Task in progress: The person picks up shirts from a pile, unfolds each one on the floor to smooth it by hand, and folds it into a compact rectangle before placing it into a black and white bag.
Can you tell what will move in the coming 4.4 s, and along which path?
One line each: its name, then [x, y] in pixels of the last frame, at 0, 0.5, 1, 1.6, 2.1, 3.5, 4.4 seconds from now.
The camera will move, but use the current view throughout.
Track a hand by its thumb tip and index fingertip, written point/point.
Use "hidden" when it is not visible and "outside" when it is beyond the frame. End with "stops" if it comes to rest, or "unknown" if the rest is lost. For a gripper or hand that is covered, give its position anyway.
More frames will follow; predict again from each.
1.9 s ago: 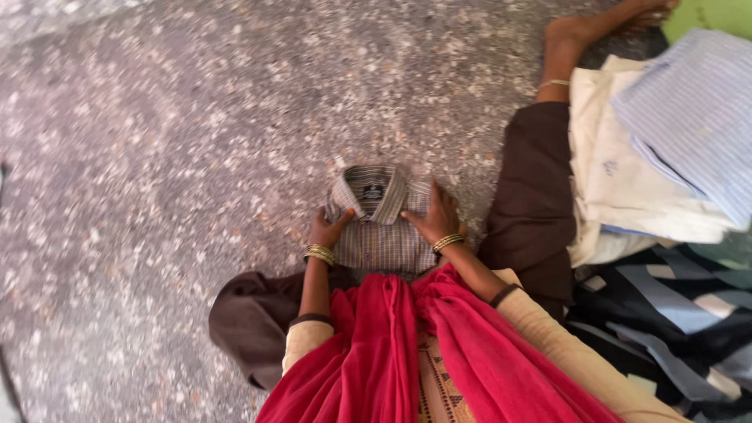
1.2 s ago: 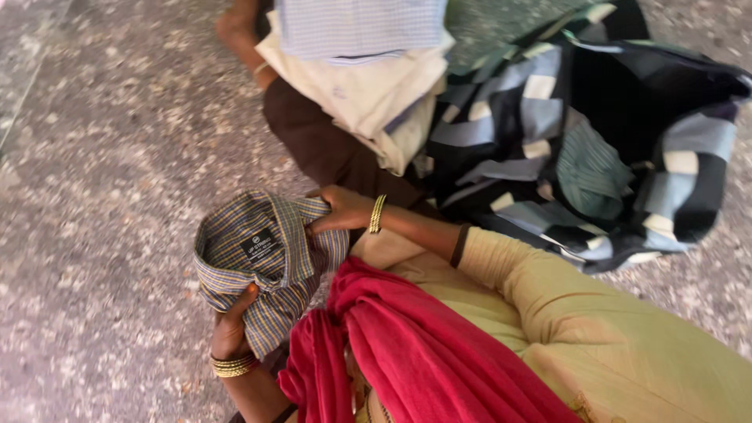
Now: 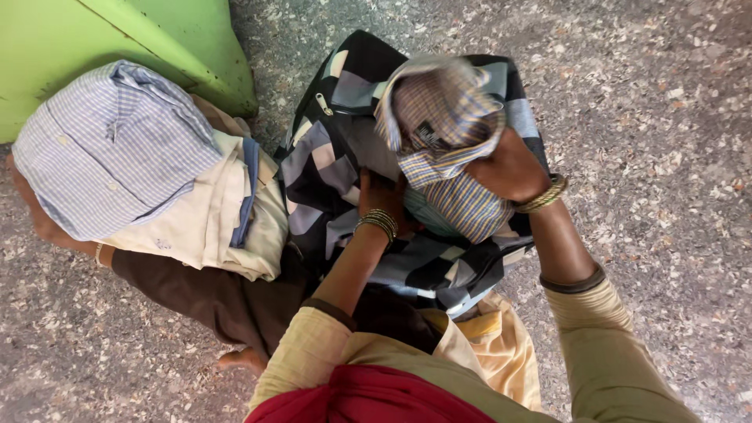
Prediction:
brown plaid shirt: [444, 141] [410, 162] [407, 189] [387, 219] [426, 198] [380, 179] [375, 183]
black and white patterned bag: [405, 188] [410, 191] [420, 184] [424, 182] [428, 179] [378, 178] [376, 185]
left hand: [420, 225]/[402, 172] [363, 269]/[370, 245] [360, 287]/[344, 257] [365, 297]/[352, 260] [369, 301]/[361, 266] [366, 296]/[354, 257] [369, 298]/[354, 259]
right hand: [458, 159]/[448, 131] [426, 161]/[412, 132] [396, 170]/[406, 173] [395, 228]/[364, 187] [373, 205]/[354, 192] [357, 212]/[332, 192] [389, 199]/[381, 157]

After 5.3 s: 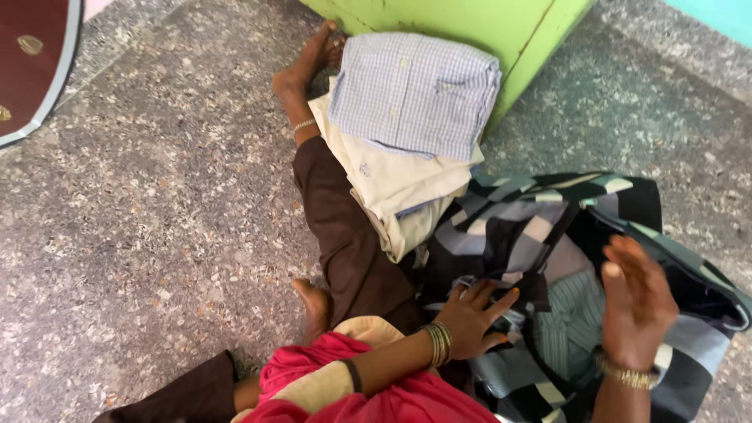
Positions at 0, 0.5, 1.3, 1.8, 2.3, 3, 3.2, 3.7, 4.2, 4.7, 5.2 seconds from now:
light blue checked shirt: [414, 94] [414, 94] [274, 184] [221, 257] [225, 264] [223, 372] [208, 364] [163, 234] [170, 253] [186, 297] [195, 301]
black and white patterned bag: [582, 300] [411, 254] stops
left hand: [503, 340]/[515, 290] [416, 196]/[414, 173] [238, 220]/[244, 209] [241, 316]/[223, 317] [249, 296]/[250, 293] outside/[181, 409] [67, 406]/[78, 395] [195, 314]/[182, 321] [196, 286]/[165, 297] [180, 354]/[182, 350] [187, 399]/[208, 392]
right hand: [608, 266]/[622, 248] [485, 282]/[511, 257] [430, 258]/[441, 235] [278, 309]/[271, 292] [276, 307]/[269, 270] [269, 312]/[255, 293] [264, 297]/[252, 275] [232, 277]/[218, 240] [253, 312]/[250, 308] [242, 316]/[247, 300] [241, 295]/[246, 279]

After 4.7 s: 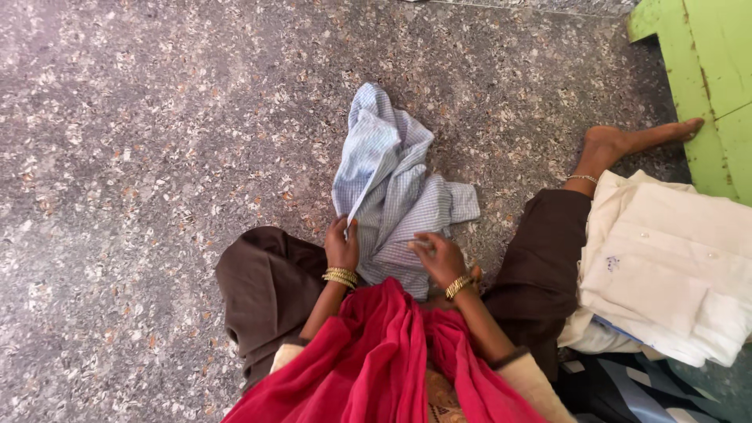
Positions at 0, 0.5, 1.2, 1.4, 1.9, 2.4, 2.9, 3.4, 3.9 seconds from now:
light blue checked shirt: [394, 194] [385, 200] [448, 235] [428, 233] [426, 180] [386, 124] [386, 177] [387, 185] [387, 207]
left hand: [353, 222]/[351, 219] [331, 253]/[339, 264] [167, 224]/[185, 221] [150, 214]/[174, 227] [173, 125]/[189, 118] [386, 235]/[378, 217] [347, 209]/[357, 209] [357, 215]/[369, 220] [349, 214]/[364, 215]
right hand: [411, 249]/[418, 240] [407, 229]/[416, 222] [640, 194]/[649, 187] [635, 199]/[646, 191] [557, 100]/[557, 83] [407, 238]/[416, 209] [394, 295]/[398, 293] [419, 298]/[419, 289] [420, 342]/[411, 310]

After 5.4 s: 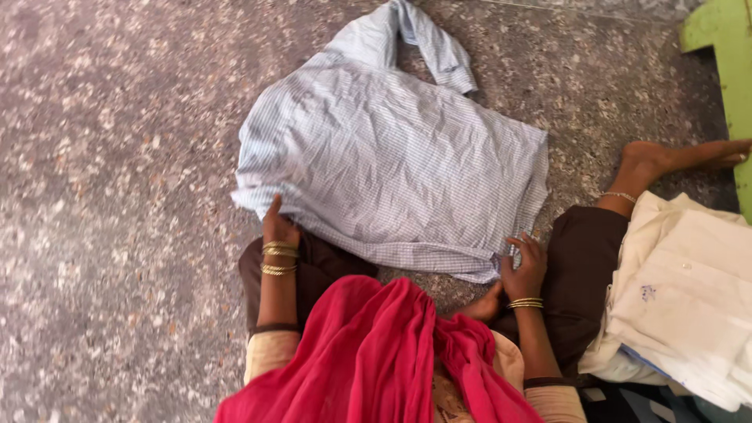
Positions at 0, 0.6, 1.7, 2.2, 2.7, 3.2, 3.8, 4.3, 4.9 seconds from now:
light blue checked shirt: [399, 165] [379, 149] [385, 152] [391, 153] [390, 152] [388, 158] [390, 163] [405, 160] [410, 163]
left hand: [279, 196]/[287, 188] [316, 188]/[304, 184] [267, 190]/[250, 177] [254, 178]/[250, 174] [247, 163]/[242, 169] [246, 144]/[233, 152] [237, 201]/[233, 200] [247, 185]/[228, 187] [267, 143]/[265, 146]
right hand: [507, 255]/[508, 243] [390, 258]/[393, 228] [403, 253]/[408, 231] [397, 256]/[404, 235] [396, 256]/[402, 235] [401, 258]/[403, 239] [403, 258]/[404, 240] [464, 222]/[464, 216] [466, 231]/[465, 225]

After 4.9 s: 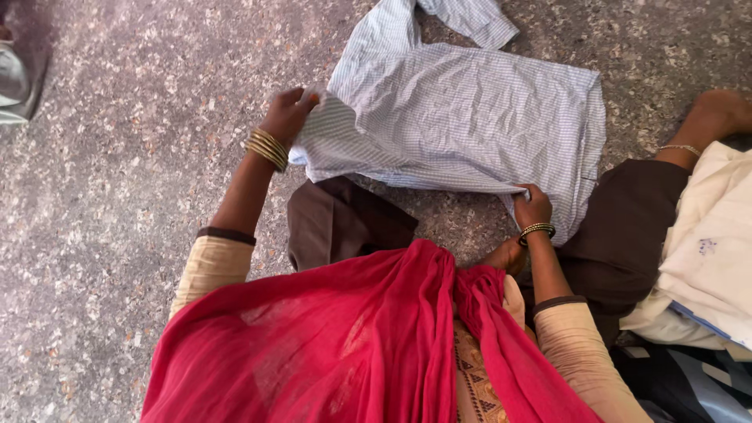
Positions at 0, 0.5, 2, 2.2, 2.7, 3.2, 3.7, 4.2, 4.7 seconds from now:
light blue checked shirt: [458, 120] [452, 134] [448, 137] [446, 119] [439, 88] [449, 85] [445, 100] [447, 117] [466, 112]
left hand: [315, 95]/[313, 100] [290, 194]/[287, 181] [386, 101]/[369, 86] [389, 85]/[362, 62] [392, 38]/[366, 16] [425, 119]/[407, 86] [420, 198]/[414, 165] [411, 228]/[405, 198] [420, 169]/[397, 137]
right hand: [518, 194]/[517, 187] [530, 200]/[526, 188] [517, 126]/[554, 106] [517, 99]/[552, 78] [513, 52]/[543, 31] [466, 145]/[480, 118] [537, 208]/[563, 205] [506, 214]/[531, 188] [510, 205]/[540, 181]

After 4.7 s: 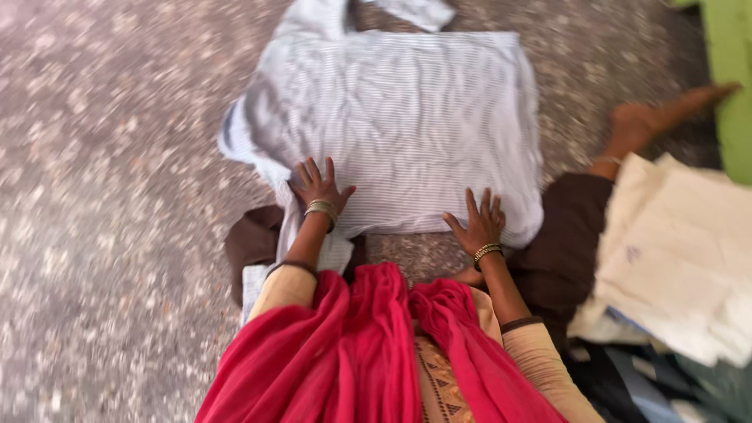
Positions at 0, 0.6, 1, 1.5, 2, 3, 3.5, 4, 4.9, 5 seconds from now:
light blue checked shirt: [394, 129] [384, 133] [375, 134] [369, 122] [373, 121] [379, 127] [382, 137] [385, 141] [392, 146] [390, 146]
left hand: [355, 190]/[327, 158] [294, 170]/[273, 165] [228, 169]/[221, 174] [233, 160]/[223, 150] [262, 171]/[252, 155] [254, 164]/[255, 163] [253, 165]/[247, 162] [259, 169]/[249, 162] [254, 182]/[235, 171] [259, 180]/[230, 166]
right hand: [445, 218]/[469, 191] [440, 211]/[464, 181] [439, 213]/[459, 182] [438, 203]/[461, 177] [441, 201]/[463, 176] [441, 202]/[464, 177] [444, 208]/[466, 184] [443, 211]/[465, 188] stops

